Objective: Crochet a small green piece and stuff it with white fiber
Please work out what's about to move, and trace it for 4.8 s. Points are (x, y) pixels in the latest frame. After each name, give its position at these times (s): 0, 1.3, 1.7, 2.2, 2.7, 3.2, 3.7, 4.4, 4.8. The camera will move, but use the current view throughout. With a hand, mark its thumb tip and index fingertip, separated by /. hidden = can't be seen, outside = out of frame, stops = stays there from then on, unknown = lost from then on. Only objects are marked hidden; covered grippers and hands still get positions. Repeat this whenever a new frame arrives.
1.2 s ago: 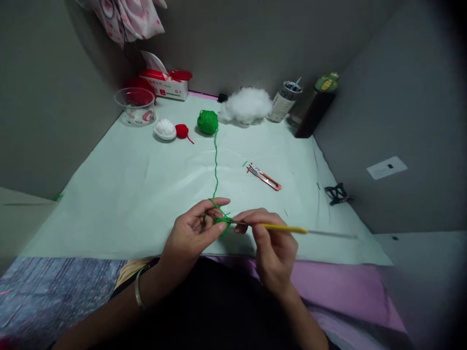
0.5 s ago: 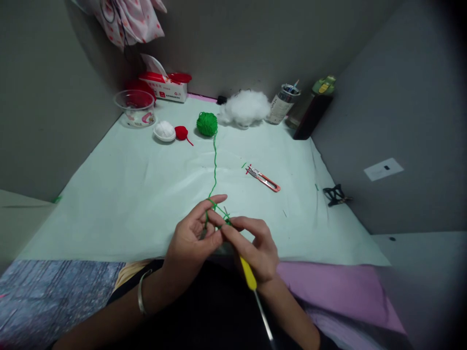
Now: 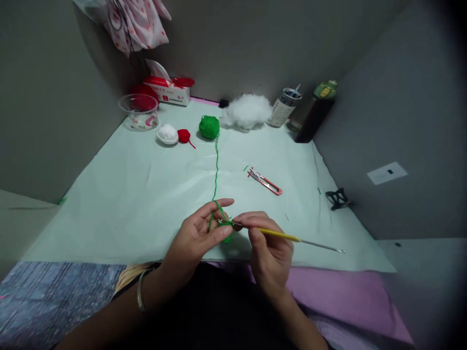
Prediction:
yellow-handled crochet hook: (280, 235) (277, 217) (278, 226) (277, 225) (277, 250) (279, 226) (280, 221) (290, 241) (252, 270)
small green crocheted piece: (226, 230) (224, 240) (230, 235) (231, 240) (222, 230) (227, 237) (226, 238) (224, 234) (222, 230)
left hand: (234, 225)/(233, 203) (233, 247)/(245, 212) (234, 229)/(240, 210) (235, 238)/(231, 198) (228, 230)/(225, 200) (229, 227)/(230, 201) (230, 231)/(231, 206) (231, 230)/(233, 204) (235, 229)/(231, 201)
right hand: (248, 226)/(240, 225) (263, 219)/(255, 225) (253, 223)/(244, 223) (253, 222)/(243, 225) (246, 237)/(234, 233) (260, 225)/(249, 226) (261, 222)/(250, 224) (258, 233)/(246, 229) (233, 241)/(229, 228)

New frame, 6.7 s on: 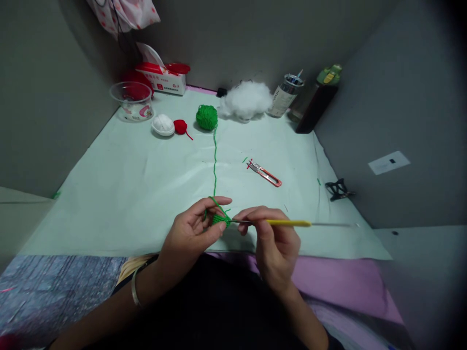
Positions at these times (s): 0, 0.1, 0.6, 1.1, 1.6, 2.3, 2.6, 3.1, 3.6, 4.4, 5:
yellow-handled crochet hook: (286, 223) (282, 244) (281, 215) (280, 257) (283, 219) (271, 220) (276, 211) (280, 237) (292, 228) (273, 220) (282, 223)
left hand: (229, 221)/(231, 202) (229, 222)/(229, 201) (229, 217)/(234, 199) (220, 225)/(228, 213) (226, 219)/(230, 202) (225, 211)/(235, 201) (228, 219)/(234, 203) (227, 221)/(233, 204) (230, 216)/(236, 200) (236, 221)/(239, 201) (227, 220)/(231, 205)
right hand: (257, 218)/(247, 217) (249, 229)/(238, 223) (260, 214)/(248, 213) (244, 237)/(237, 230) (259, 216)/(250, 218) (251, 214)/(241, 213) (259, 206)/(246, 211) (250, 226)/(237, 224) (262, 220)/(249, 219) (255, 214)/(245, 217) (256, 217)/(243, 218)

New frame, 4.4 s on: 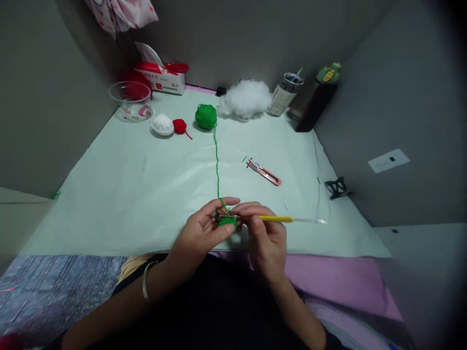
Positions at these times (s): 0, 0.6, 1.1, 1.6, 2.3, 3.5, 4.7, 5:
yellow-handled crochet hook: (271, 219) (281, 221) (285, 231) (257, 257) (273, 208) (275, 221) (273, 213) (275, 209)
left hand: (235, 220)/(238, 200) (226, 219)/(231, 204) (227, 216)/(232, 200) (230, 216)/(234, 198) (233, 226)/(233, 203) (230, 223)/(233, 199) (230, 227)/(233, 204) (229, 228)/(231, 204)
right hand: (254, 213)/(244, 216) (255, 216)/(242, 217) (255, 222)/(243, 218) (237, 229)/(229, 219) (256, 206)/(244, 212) (253, 217)/(243, 218) (255, 210)/(245, 214) (259, 208)/(246, 213)

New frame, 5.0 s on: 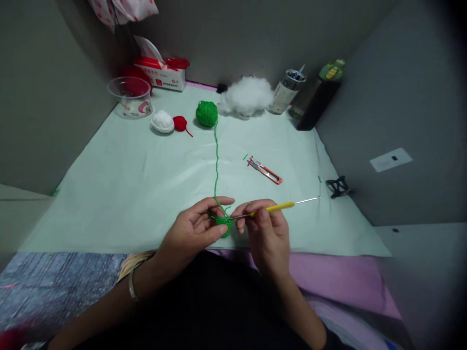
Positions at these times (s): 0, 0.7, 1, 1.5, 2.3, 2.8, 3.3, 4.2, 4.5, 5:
yellow-handled crochet hook: (277, 207) (287, 223) (272, 213) (283, 219) (254, 277) (254, 267) (272, 249) (282, 225) (269, 216) (270, 215)
small green crocheted piece: (223, 226) (218, 220) (223, 224) (220, 224) (218, 218) (216, 216) (218, 221) (216, 223) (225, 230) (239, 225)
left hand: (230, 226)/(232, 202) (224, 214)/(230, 197) (226, 219)/(229, 198) (226, 221)/(227, 199) (224, 214)/(221, 196) (221, 212)/(217, 197) (224, 212)/(230, 193) (222, 213)/(228, 200) (229, 220)/(231, 202) (238, 237)/(230, 190)
right hand: (260, 206)/(248, 211) (254, 218)/(244, 215) (252, 211)/(239, 210) (258, 216)/(246, 217) (229, 237)/(223, 227) (231, 235)/(224, 222) (239, 228)/(231, 219) (254, 217)/(246, 214) (250, 214)/(241, 214) (249, 211)/(239, 210)

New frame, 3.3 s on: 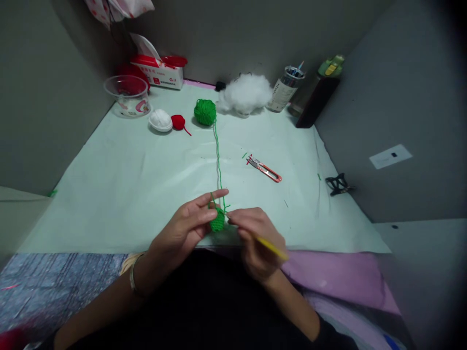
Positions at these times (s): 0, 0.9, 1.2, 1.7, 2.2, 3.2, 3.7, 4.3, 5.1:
yellow-handled crochet hook: (271, 247) (281, 223) (268, 214) (270, 213) (269, 216) (263, 205) (269, 203) (262, 210) (273, 211)
small green crocheted piece: (217, 220) (215, 222) (224, 229) (238, 223) (236, 223) (221, 218) stops
left hand: (223, 210)/(229, 191) (221, 212)/(227, 199) (228, 219)/(230, 200) (237, 236)/(229, 189) (235, 233)/(224, 188) (227, 219)/(219, 189) stops
right hand: (238, 226)/(230, 217) (253, 215)/(245, 212) (249, 212)/(240, 212) (248, 209)/(238, 208) (247, 210)/(240, 208) (249, 202)/(241, 204) (256, 200)/(246, 204) (243, 210)/(235, 210) (251, 209)/(243, 211)

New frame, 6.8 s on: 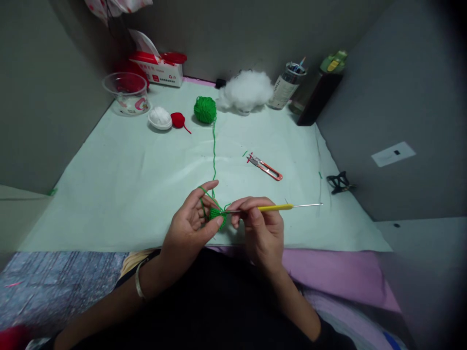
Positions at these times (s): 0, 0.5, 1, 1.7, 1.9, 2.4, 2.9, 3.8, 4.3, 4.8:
yellow-handled crochet hook: (273, 208) (273, 236) (272, 230) (252, 262) (282, 215) (272, 207) (264, 214) (278, 227) (280, 210) (284, 218)
small green crocheted piece: (218, 218) (212, 215) (213, 217) (223, 219) (216, 218) (215, 226) (224, 227) (220, 218) (223, 221) (219, 218)
left hand: (223, 216)/(216, 184) (219, 217)/(216, 186) (218, 216)/(221, 191) (227, 216)/(224, 187) (221, 210)/(222, 186) (224, 218)/(230, 192) (232, 224)/(225, 181) (225, 217)/(218, 185) (224, 211)/(227, 188) (225, 209)/(232, 196)
right hand: (250, 207)/(241, 209) (238, 224)/(227, 222) (237, 222)/(227, 220) (227, 228)/(222, 220) (251, 212)/(243, 210) (250, 208)/(242, 210) (240, 215)/(230, 213) (244, 220)/(231, 217) (254, 209)/(241, 210) (248, 212)/(238, 208)

